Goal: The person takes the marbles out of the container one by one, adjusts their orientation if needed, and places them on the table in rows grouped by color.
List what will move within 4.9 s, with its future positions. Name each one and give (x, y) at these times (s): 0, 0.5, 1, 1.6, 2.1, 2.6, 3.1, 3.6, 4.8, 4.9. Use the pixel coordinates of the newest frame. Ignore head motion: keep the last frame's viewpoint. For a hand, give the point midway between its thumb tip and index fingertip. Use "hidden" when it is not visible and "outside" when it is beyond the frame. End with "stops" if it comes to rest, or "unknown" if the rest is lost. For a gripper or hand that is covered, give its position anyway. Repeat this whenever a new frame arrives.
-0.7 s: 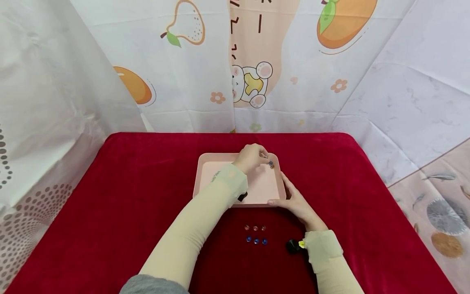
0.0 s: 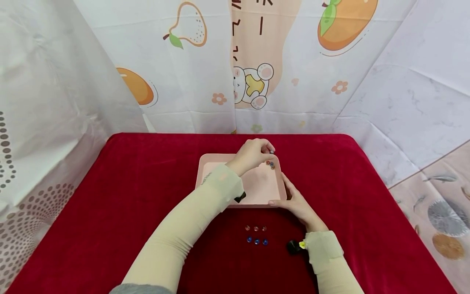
blue glass marble: (272, 152) (267, 164) (260, 174) (258, 185) (257, 205) (254, 217) (247, 226) (242, 231) (240, 237) (240, 237)
left hand: (273, 156) (268, 167) (263, 178) (261, 190) (260, 210) (255, 222) (247, 232) (241, 237) (240, 244) (240, 244)

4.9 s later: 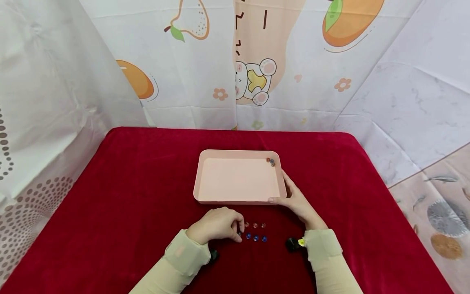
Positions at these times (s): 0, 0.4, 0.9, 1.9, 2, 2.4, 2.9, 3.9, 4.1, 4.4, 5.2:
left hand: (240, 240) (238, 233) (234, 209) (249, 164) (251, 162) (255, 156) (265, 155) (270, 163) (270, 163) (267, 164) (273, 159)

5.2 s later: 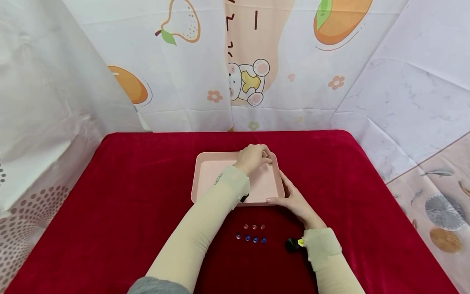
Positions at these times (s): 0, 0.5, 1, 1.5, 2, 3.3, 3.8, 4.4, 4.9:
red glass marble: (268, 156) (267, 155) (262, 161) (259, 173) (255, 182) (245, 204) (243, 213) (238, 221) (236, 222)
left hand: (270, 160) (269, 160) (264, 164) (260, 176) (257, 186) (246, 209) (244, 218) (238, 225) (237, 228)

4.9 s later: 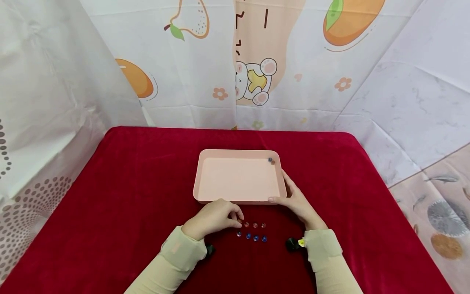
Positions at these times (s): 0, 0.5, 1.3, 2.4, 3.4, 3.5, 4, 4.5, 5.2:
left hand: (240, 227) (239, 228) (239, 228) (247, 204) (262, 164) (264, 161) (269, 156) (271, 161) (273, 165)

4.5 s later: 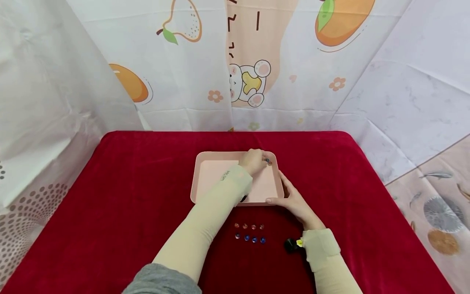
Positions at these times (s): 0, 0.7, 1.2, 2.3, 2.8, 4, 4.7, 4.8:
blue glass marble: (267, 161) (268, 163) (268, 163) hidden hidden (255, 168) (249, 181) (248, 185)
left hand: (267, 161) (270, 165) (273, 167) (261, 162) (256, 161) (254, 171) (251, 185) (250, 188)

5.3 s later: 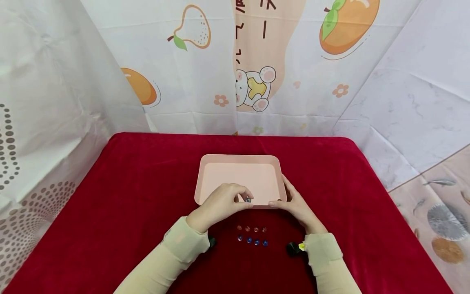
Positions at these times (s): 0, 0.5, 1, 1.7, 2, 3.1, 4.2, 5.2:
blue glass marble: (248, 199) (243, 212) (239, 219) (231, 230) (231, 233) stops
left hand: (251, 205) (245, 218) (240, 225) (232, 238) (231, 240) (231, 241) (240, 206) (262, 193)

